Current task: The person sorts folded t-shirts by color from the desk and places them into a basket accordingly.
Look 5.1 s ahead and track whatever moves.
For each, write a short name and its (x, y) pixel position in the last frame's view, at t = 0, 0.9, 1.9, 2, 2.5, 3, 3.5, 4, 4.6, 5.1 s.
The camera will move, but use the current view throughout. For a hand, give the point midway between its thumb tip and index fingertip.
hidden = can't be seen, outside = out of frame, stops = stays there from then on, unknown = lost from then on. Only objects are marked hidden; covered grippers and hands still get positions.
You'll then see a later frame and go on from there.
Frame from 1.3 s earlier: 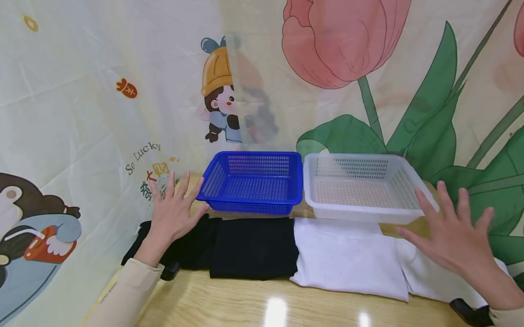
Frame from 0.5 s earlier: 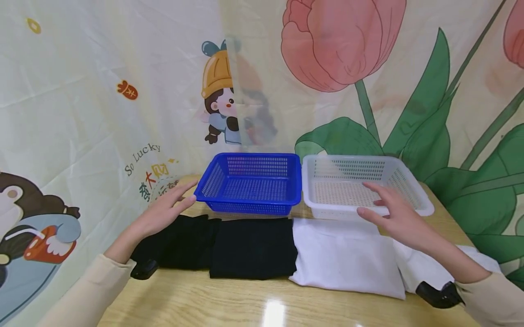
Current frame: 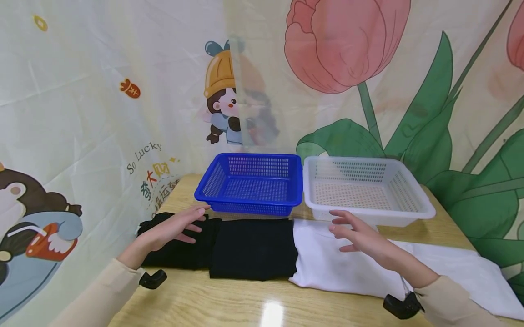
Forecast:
folded black t-shirt: (253, 249) (253, 249) (253, 249) (253, 248) (253, 246) (253, 246) (251, 247) (246, 222) (249, 169) (250, 175)
left hand: (203, 209) (216, 218) (226, 222) (228, 224) (229, 232) (233, 231) (232, 232) (220, 205) (222, 153) (231, 163)
right hand: (328, 221) (293, 232) (289, 232) (288, 233) (281, 233) (274, 234) (273, 235) (273, 207) (270, 162) (270, 169)

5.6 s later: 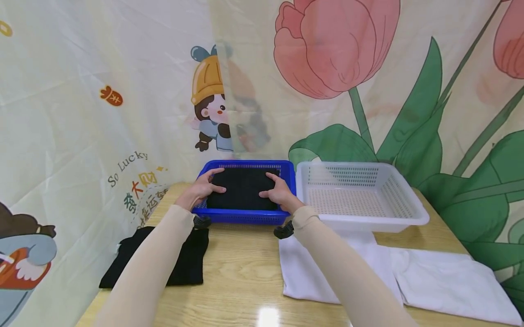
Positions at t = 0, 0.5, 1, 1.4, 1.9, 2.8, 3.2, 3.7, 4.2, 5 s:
left hand: (223, 179) (223, 183) (223, 186) (224, 188) (222, 189) (180, 204) (147, 225) (145, 241) stops
right hand: (261, 183) (260, 187) (261, 188) (261, 191) (261, 186) (280, 206) (261, 229) (252, 238) (229, 244) (212, 243)

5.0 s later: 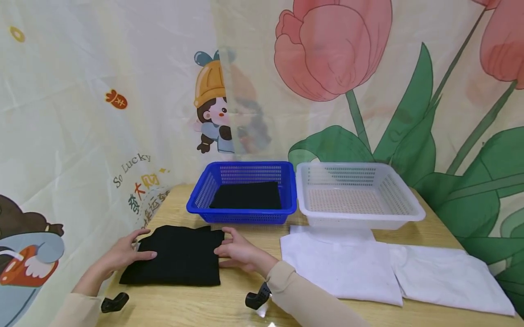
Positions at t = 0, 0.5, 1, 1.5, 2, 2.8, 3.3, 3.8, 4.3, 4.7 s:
folded black t-shirt: (177, 255) (177, 254) (182, 254) (190, 250) (212, 213) (246, 184) (245, 187) (245, 190) stops
left hand: (149, 241) (152, 241) (165, 244) (171, 239) (188, 202) (226, 173) (227, 178) (227, 182) (229, 186) (228, 189)
right hand: (216, 242) (212, 240) (203, 240) (212, 237) (237, 199) (264, 176) (261, 180) (261, 184) (261, 186) (262, 189)

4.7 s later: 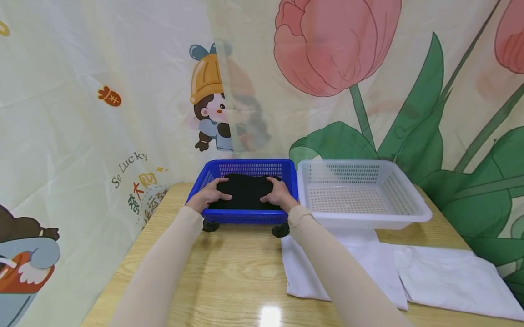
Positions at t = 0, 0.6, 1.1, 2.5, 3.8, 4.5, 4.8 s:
left hand: (228, 188) (222, 189) (238, 196) (291, 247) (294, 251) (300, 253) (302, 253)
right hand: (262, 189) (261, 188) (324, 192) (388, 254) (362, 255) (362, 256) (359, 260)

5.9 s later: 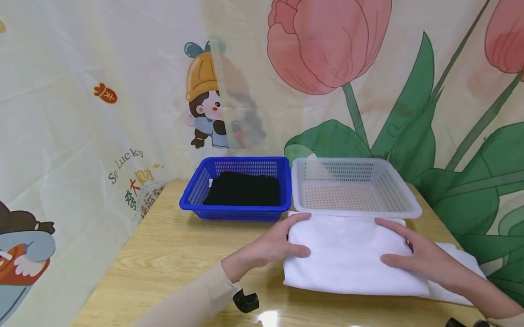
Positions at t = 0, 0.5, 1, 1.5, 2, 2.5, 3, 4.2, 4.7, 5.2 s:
folded white t-shirt: (348, 254) (363, 205) (359, 182) (353, 186) (351, 190) (347, 194) stops
folded white t-shirt: (442, 272) (442, 272) (442, 272) (442, 272) (442, 272) (442, 272) (442, 272) (442, 272) (428, 269) (421, 268)
left hand: (310, 233) (325, 188) (325, 171) (325, 175) (325, 182) (321, 187) (323, 183) (363, 248) (374, 253) (375, 252)
right hand: (378, 236) (392, 190) (382, 170) (376, 176) (369, 182) (364, 189) (371, 186) unknown

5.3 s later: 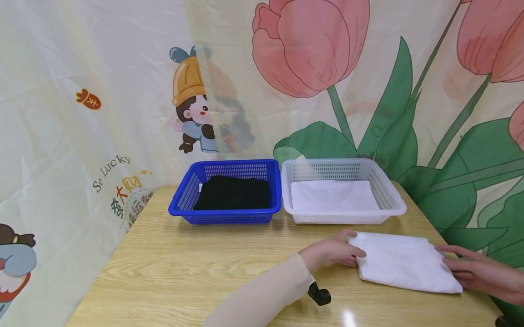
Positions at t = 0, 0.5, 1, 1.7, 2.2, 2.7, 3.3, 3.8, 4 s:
folded white t-shirt: (404, 262) (403, 261) (400, 261) (389, 259) (387, 245) (372, 199) (340, 180) (335, 188) (334, 190)
left hand: (362, 248) (366, 248) (368, 250) (360, 252) (358, 239) (343, 196) (318, 180) (315, 186) (314, 187)
right hand: (438, 257) (426, 254) (419, 254) (407, 258) (409, 240) (394, 196) (358, 178) (351, 186) (350, 188)

